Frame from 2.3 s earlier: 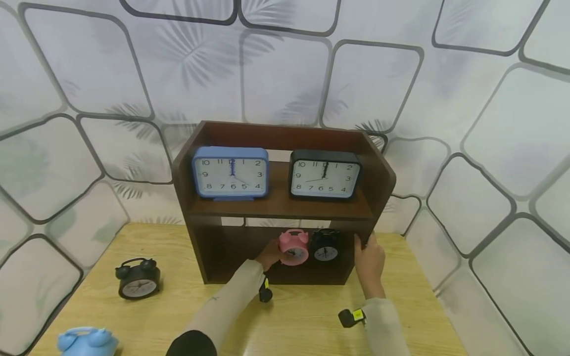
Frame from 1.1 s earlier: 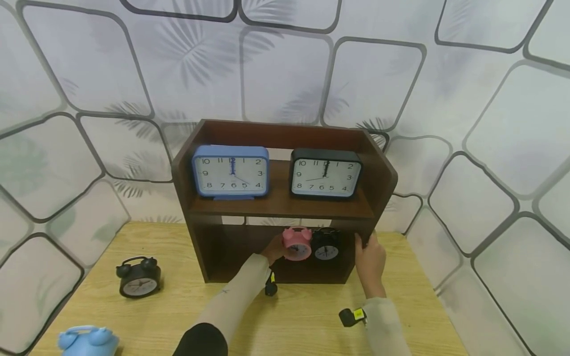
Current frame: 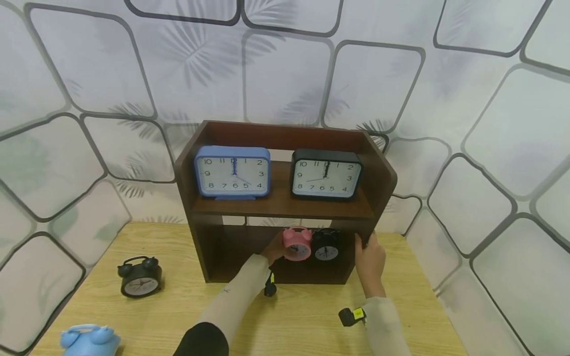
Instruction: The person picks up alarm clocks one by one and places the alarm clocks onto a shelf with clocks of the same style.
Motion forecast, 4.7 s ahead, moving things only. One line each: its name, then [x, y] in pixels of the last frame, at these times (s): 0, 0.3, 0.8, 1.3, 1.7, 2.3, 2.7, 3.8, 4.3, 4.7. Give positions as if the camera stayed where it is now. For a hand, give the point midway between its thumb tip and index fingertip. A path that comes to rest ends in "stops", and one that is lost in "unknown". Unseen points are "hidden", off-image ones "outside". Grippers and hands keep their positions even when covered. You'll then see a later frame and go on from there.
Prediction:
left hand: [298, 243] [298, 240] [285, 247] [268, 256] [261, 266] [232, 271] [189, 275] [119, 333] [117, 329] [107, 328]

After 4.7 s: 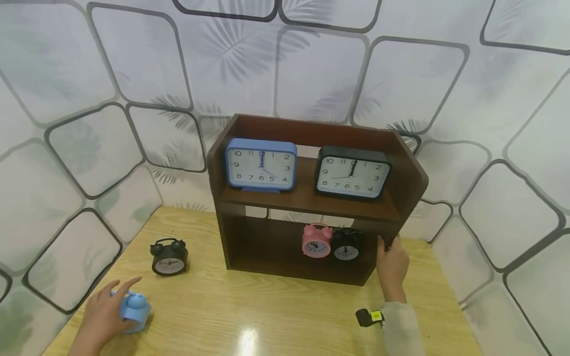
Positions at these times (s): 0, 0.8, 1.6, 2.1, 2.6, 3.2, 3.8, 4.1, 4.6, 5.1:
light blue twin-bell alarm clock: [130, 311] [133, 309] [134, 309] [141, 306] [143, 306] [150, 305] stops
left hand: [139, 301] [134, 289] [133, 301] [141, 297] [142, 289] [153, 289] [157, 289] [153, 285] [146, 287] [138, 294]

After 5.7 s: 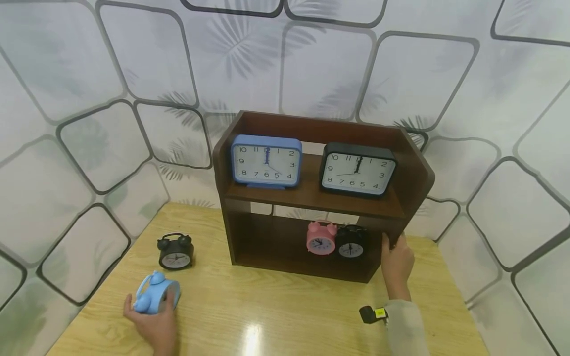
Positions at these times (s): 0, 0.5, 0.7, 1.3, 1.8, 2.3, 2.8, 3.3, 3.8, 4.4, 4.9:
light blue twin-bell alarm clock: [159, 296] [160, 296] [160, 296] [162, 293] [189, 278] [231, 263] [262, 250] [278, 237] [287, 235] [291, 236] [292, 235]
left hand: [150, 290] [157, 295] [159, 296] [165, 294] [190, 283] [231, 266] [263, 251] [278, 238] [288, 235] [290, 235] [293, 235]

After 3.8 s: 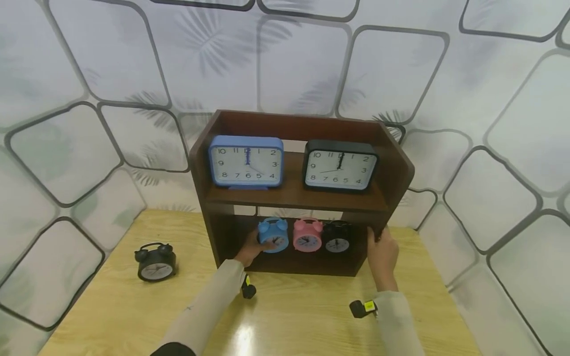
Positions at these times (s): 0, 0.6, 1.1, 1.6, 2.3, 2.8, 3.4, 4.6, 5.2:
left hand: [274, 235] [276, 234] [280, 234] [280, 235] [279, 233] [271, 234] [256, 247] [155, 245] [148, 253]

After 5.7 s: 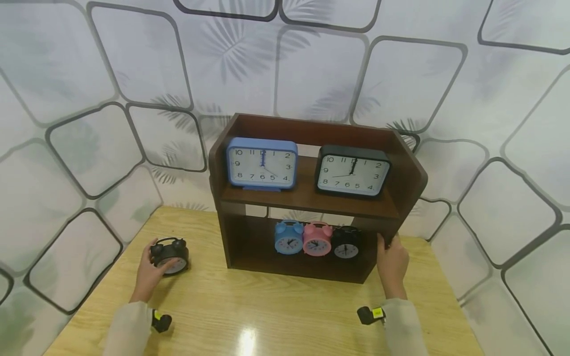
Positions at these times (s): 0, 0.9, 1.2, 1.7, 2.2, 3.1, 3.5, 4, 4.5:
black twin-bell alarm clock: [170, 258] [173, 260] [174, 261] [174, 260] [177, 260] [172, 260] [180, 262] [198, 262] [226, 261]
left hand: [166, 249] [170, 259] [172, 260] [170, 255] [177, 260] [176, 260] [183, 264] [200, 264] [229, 261]

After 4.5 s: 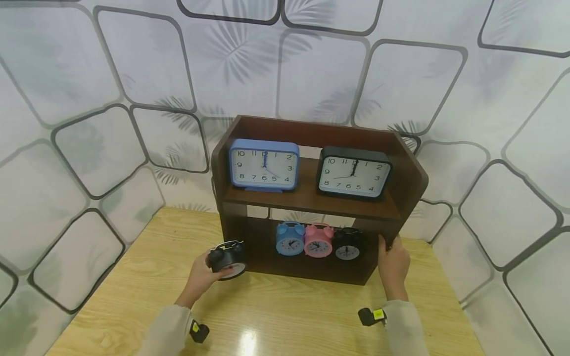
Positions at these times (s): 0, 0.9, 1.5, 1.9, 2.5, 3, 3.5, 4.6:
black twin-bell alarm clock: [227, 261] [255, 255] [259, 250] [259, 247] [259, 247] [258, 247] [257, 246] [258, 238]
left hand: [231, 261] [257, 255] [259, 248] [259, 242] [256, 240] [256, 242] [250, 244] [249, 239]

